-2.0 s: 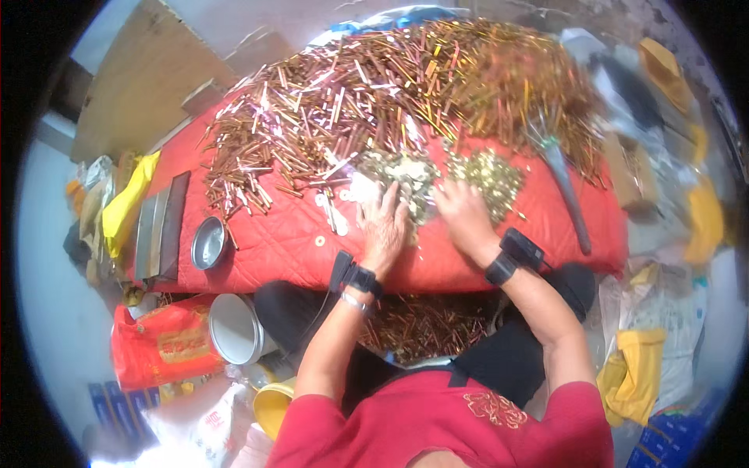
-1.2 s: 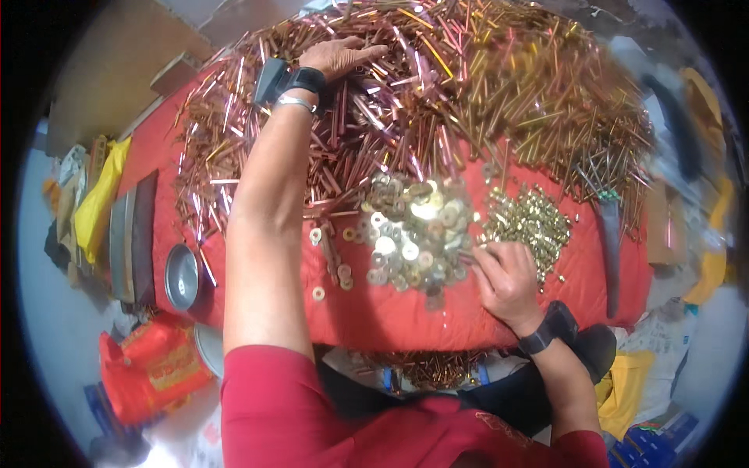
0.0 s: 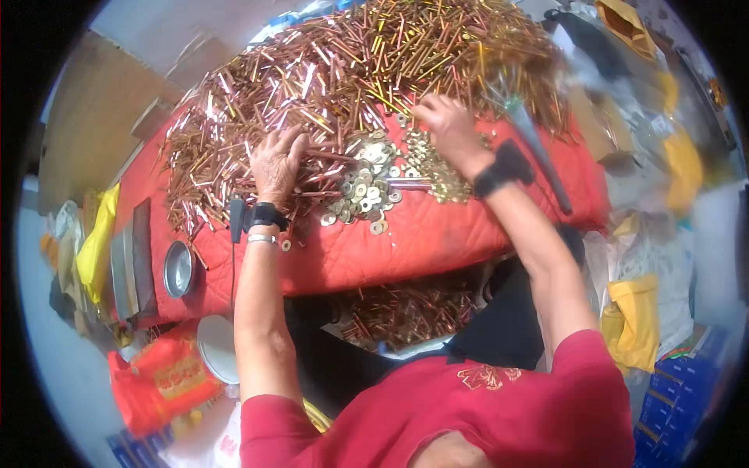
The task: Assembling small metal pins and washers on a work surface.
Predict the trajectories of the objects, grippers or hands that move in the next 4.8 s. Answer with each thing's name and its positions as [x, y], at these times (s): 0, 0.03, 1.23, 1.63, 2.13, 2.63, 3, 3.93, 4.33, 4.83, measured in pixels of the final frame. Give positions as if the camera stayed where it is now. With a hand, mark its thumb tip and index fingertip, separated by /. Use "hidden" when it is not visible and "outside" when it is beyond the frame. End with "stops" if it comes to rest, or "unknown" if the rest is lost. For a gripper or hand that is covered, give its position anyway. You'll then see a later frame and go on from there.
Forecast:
copper-pink metal sleeve: hidden hidden [255, 146] [326, 224] [348, 226] [340, 232] [343, 235] [355, 233] [356, 234] [378, 243]
brass bolt: [408, 109] [408, 109] [395, 210] [384, 222] [383, 223] [401, 222] [409, 234] [385, 238] [388, 238] [360, 239]
flat brass washer: hidden hidden [381, 223] [381, 223] [384, 223] [397, 223] [403, 236] [377, 232] [378, 233] hidden
bunch of copper sleeves: [295, 150] [293, 151] [294, 170] [294, 170] hidden hidden hidden hidden hidden hidden
left hand: [302, 141]/[298, 130] [303, 140]/[298, 126] [248, 145]/[263, 140] [318, 227]/[323, 221] [328, 227]/[335, 214] [325, 232]/[327, 223] [326, 233]/[327, 227] [337, 235]/[338, 230] [339, 236]/[339, 231] [369, 241]/[378, 238]
right hand: [427, 125]/[413, 119] [427, 121]/[414, 116] [410, 222]/[406, 211] [394, 227]/[390, 226] [392, 218]/[385, 214] [404, 225]/[407, 216] [416, 234]/[419, 231] [394, 243]/[388, 233] [397, 243]/[390, 233] [382, 217]/[381, 211]

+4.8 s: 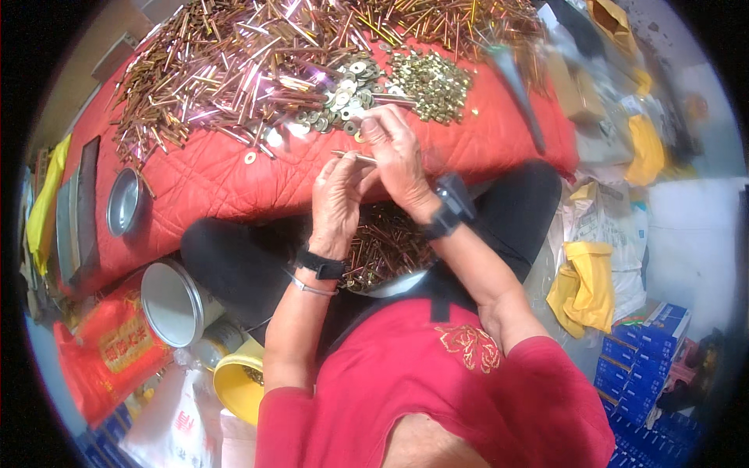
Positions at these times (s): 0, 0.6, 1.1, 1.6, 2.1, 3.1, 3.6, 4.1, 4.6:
copper-pink metal sleeve: [355, 157] [345, 164] [358, 171] [364, 173] [363, 174] [365, 175] [372, 177] [369, 176] [384, 178]
brass bolt: [335, 152] [348, 143] [370, 156] [380, 158] [375, 161] [379, 161] [386, 165] [377, 169] [398, 172]
small brass nut: hidden hidden [377, 147] [389, 148] [384, 154] [387, 153] [396, 156] [381, 164] [405, 169]
left hand: [346, 153]/[354, 152] [342, 147]/[350, 146] [368, 161]/[372, 162] [372, 168]/[373, 172] [373, 166]/[373, 171] [375, 169]/[376, 174] [376, 169]/[379, 175] [374, 171]/[377, 177] [389, 173]/[389, 174]
right hand: [369, 122]/[365, 118] [421, 126]/[421, 124] [385, 148]/[378, 134] [391, 150]/[377, 121] [388, 142]/[386, 135] [387, 153]/[391, 153] [389, 149]/[403, 157] [385, 149]/[392, 156] [409, 125]/[416, 133]

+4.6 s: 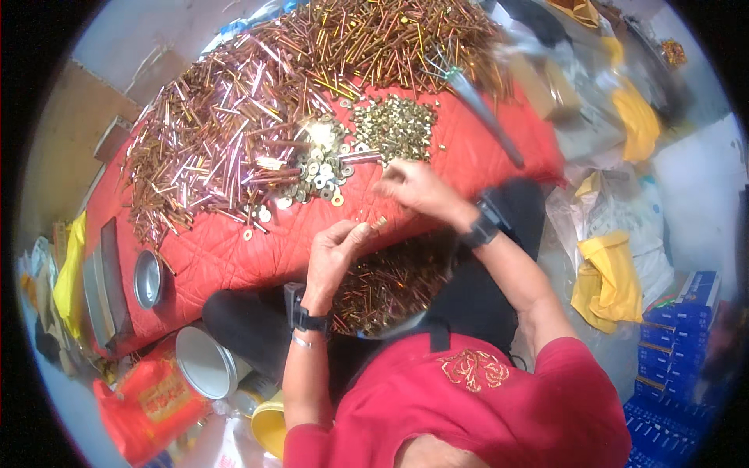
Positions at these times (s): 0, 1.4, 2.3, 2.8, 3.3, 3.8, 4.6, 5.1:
copper-gold metal sleeve: [360, 154] [292, 208] [301, 209] [300, 211] [302, 213] [294, 214] [312, 222] [314, 224]
copper-pink metal sleeve: [362, 160] [294, 211] [305, 214] [302, 215] [304, 216] [296, 217] [317, 227] [301, 224]
brass bolt: hidden [374, 175] [357, 164] [360, 172] [333, 207] [327, 213] [293, 218] [321, 205]
flat brass washer: hidden hidden [353, 168] [363, 175] [329, 205] [322, 213] hidden hidden
left hand: [366, 229]/[369, 229] [282, 204]/[282, 196] [301, 208]/[299, 200] [300, 211]/[297, 198] [299, 213]/[298, 202] [291, 213]/[291, 202] [310, 221]/[313, 210] [311, 217]/[325, 217]
right hand: [378, 179]/[389, 182] [382, 174]/[381, 167] [363, 162]/[362, 160] [364, 163]/[363, 162] [349, 204]/[337, 195] [338, 213]/[328, 203] [313, 193]/[309, 183] [379, 171]/[378, 164]

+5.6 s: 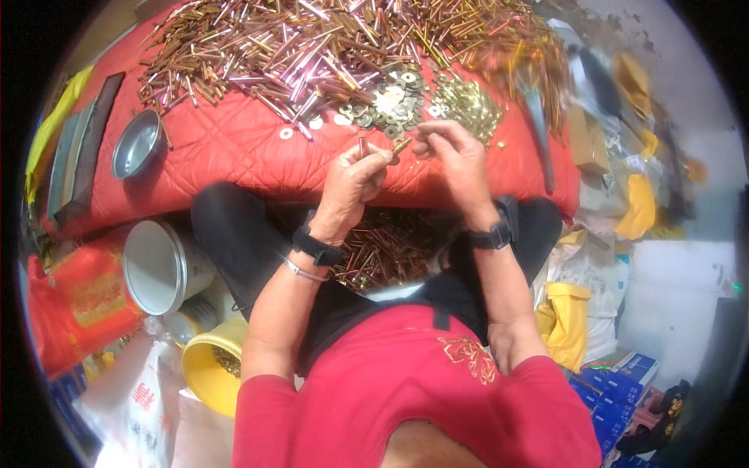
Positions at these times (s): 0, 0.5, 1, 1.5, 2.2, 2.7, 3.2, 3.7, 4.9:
copper-gold metal sleeve: [383, 160] [390, 169] [393, 150] [393, 164] [405, 171] [397, 177] [401, 166] stops
copper-pink metal sleeve: [363, 150] [373, 154] [374, 143] [375, 151] [388, 155] [383, 162] [374, 155] stops
brass bolt: [400, 147] [406, 160] [407, 140] [409, 156] [421, 166] [413, 170] [417, 159] [416, 160] [412, 163]
small brass nut: [419, 137] [416, 155] [416, 136] [418, 151] [429, 163] [424, 166] [429, 155] [426, 155] [419, 159]
left hand: [384, 154]/[390, 160] [395, 161]/[396, 168] [396, 147]/[396, 154] [398, 160]/[398, 166] [411, 167]/[415, 172] [400, 168]/[402, 170] [403, 163]/[400, 169] stops
right hand: [429, 134]/[420, 131] [421, 146]/[419, 144] [421, 129]/[412, 136] [424, 149]/[421, 139] [440, 163]/[434, 157] [433, 164]/[431, 159] [433, 155]/[435, 161] [429, 141]/[432, 150] [420, 154]/[426, 154]

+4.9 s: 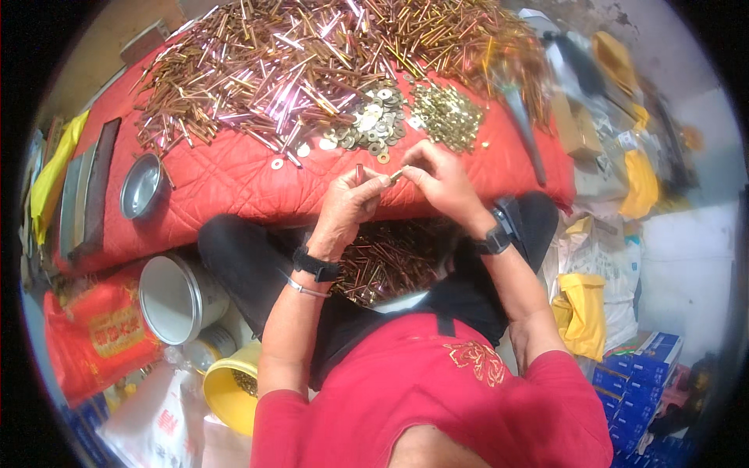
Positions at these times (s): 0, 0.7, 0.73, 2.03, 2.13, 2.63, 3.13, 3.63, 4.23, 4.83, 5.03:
copper-pink metal sleeve: [359, 175] [360, 180] [358, 179] [328, 149] [334, 153] [335, 167] [358, 172] [353, 171] [353, 174] [336, 166] [331, 166]
brass bolt: hidden hidden hidden hidden [395, 153] [391, 155] [391, 158] [392, 165] [394, 176] [328, 139] [343, 145]
flat brass washer: [383, 157] [383, 157] [383, 157] [383, 157] [383, 157] [386, 158] [388, 160] [383, 164] [386, 174] [343, 192] hidden
left hand: [384, 178]/[381, 183] [386, 183]/[384, 187] [386, 182]/[383, 187] [337, 163]/[340, 157] [341, 161]/[341, 155] [327, 157]/[335, 153] [353, 170]/[359, 164] [350, 167]/[350, 168] [354, 168]/[356, 170] [322, 154]/[342, 163] [323, 157]/[344, 163]
right hand: [401, 167]/[408, 166] [402, 168]/[410, 169] [400, 169]/[408, 169] [423, 130]/[418, 118] [405, 158]/[399, 147] [401, 157]/[401, 153] [400, 160]/[390, 156] [405, 169]/[392, 157] [404, 179]/[392, 168] [429, 134]/[430, 132] [432, 141]/[428, 138]

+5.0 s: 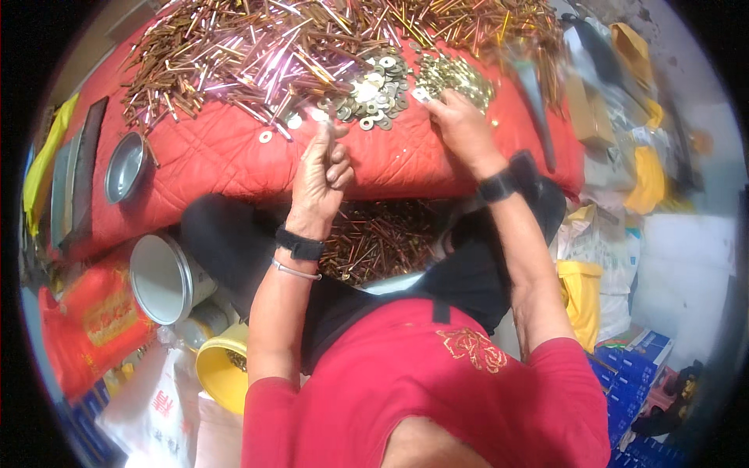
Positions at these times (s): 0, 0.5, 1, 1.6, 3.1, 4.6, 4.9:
copper-pink metal sleeve: [326, 138] [365, 153] [370, 159] [373, 156] [377, 161] hidden hidden
brass bolt: [340, 115] [383, 135] [390, 147] [391, 146] [393, 151] hidden hidden
small brass nut: hidden [402, 123] [401, 139] [403, 139] [402, 145] hidden hidden
copper-pink metal sleeve: hidden hidden hidden hidden hidden [263, 31] [257, 59]
brass bolt: hidden hidden hidden hidden hidden [456, 52] [428, 112]
left hand: [318, 127]/[341, 134] [369, 146]/[375, 154] [377, 151]/[380, 158] [377, 150]/[380, 158] [382, 153]/[384, 160] [277, 22]/[276, 27] [240, 48]/[247, 48]
right hand: [440, 114]/[435, 111] [412, 124]/[405, 117] [405, 142]/[403, 130] [407, 129]/[410, 130] [404, 134]/[418, 140] [466, 55]/[472, 50] [433, 127]/[434, 117]

